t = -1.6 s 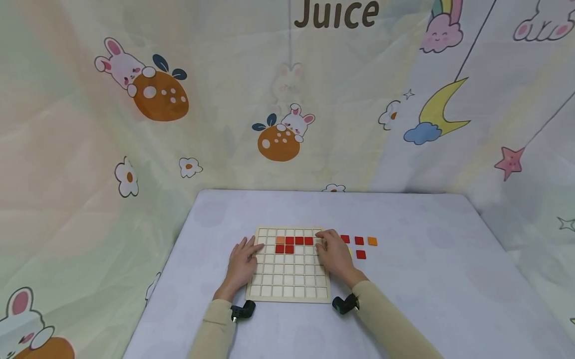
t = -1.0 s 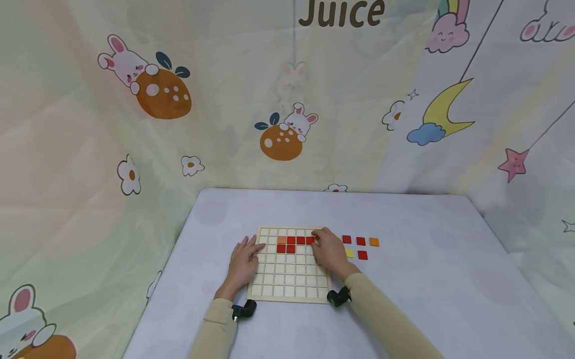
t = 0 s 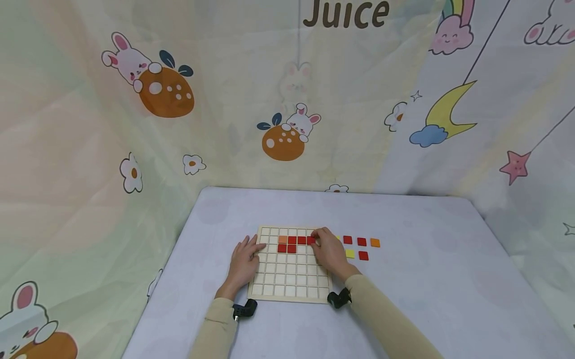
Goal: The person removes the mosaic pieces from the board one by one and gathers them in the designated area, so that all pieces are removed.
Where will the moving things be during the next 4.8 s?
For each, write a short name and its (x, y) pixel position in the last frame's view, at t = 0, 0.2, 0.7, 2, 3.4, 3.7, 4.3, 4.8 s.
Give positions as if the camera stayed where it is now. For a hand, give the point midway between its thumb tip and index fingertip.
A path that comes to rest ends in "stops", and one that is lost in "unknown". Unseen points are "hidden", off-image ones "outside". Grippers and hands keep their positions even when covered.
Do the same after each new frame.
red square tile: (311, 240) (311, 240) (314, 240) (337, 251) (369, 257) (373, 256) stops
right hand: (313, 242) (312, 241) (316, 240) (338, 253) (372, 259) (376, 258) stops

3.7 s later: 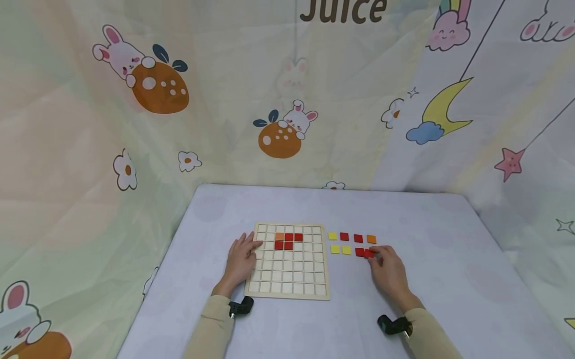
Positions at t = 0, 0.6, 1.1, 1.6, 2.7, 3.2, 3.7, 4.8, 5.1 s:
right hand: (373, 255) (376, 255) (375, 256) (374, 256) (373, 255) (378, 256) (375, 253) (324, 247) (311, 250)

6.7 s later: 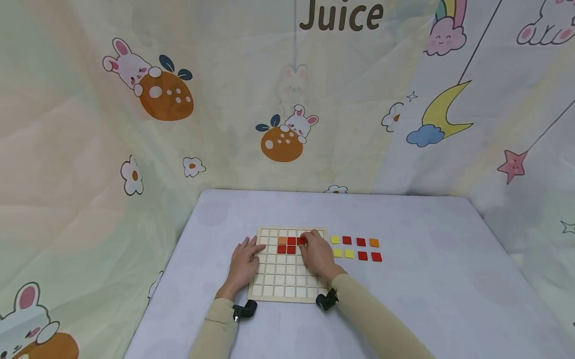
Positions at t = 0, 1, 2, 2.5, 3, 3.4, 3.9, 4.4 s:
red square tile: (301, 240) (302, 241) (314, 255) (326, 262) (334, 265) stops
right hand: (301, 243) (302, 241) (314, 256) (327, 264) (336, 266) stops

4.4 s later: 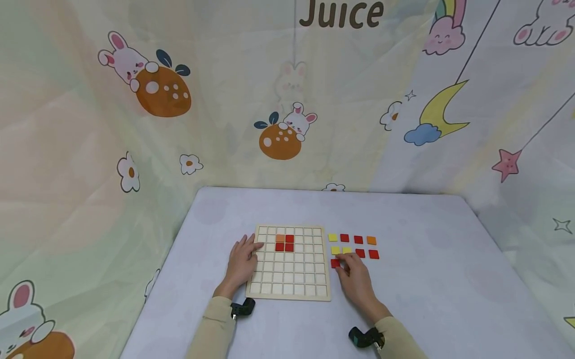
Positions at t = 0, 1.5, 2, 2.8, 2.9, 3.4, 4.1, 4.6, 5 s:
right hand: (338, 264) (311, 256) (299, 259) (294, 249) stops

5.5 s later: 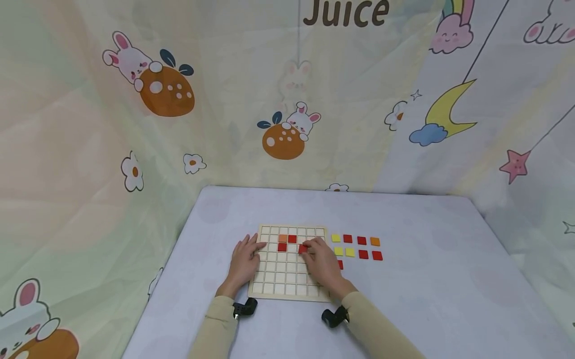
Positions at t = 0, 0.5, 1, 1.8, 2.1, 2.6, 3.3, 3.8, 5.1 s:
red square tile: (303, 249) (313, 253) (321, 261) (336, 265) (338, 266) (347, 265) (351, 267) stops
right hand: (304, 250) (314, 254) (322, 263) (337, 267) (339, 268) (348, 267) (353, 268) (354, 268) (313, 264)

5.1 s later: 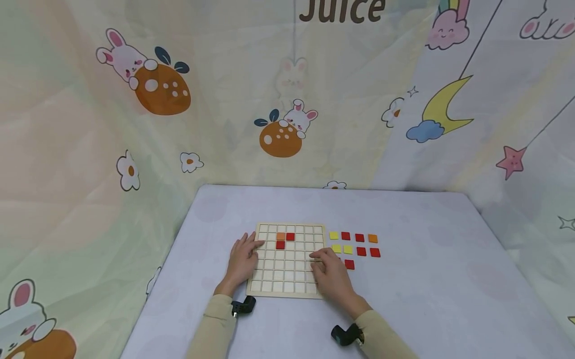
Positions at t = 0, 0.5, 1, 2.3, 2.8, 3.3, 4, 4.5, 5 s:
red square tile: (280, 245) (280, 245) (280, 245) (280, 245) (280, 245) (280, 245) (287, 247) (297, 253) (306, 258)
right hand: (311, 262) (298, 262) (294, 257) (283, 247) (283, 247) (281, 247) (288, 247) (297, 254) (306, 260)

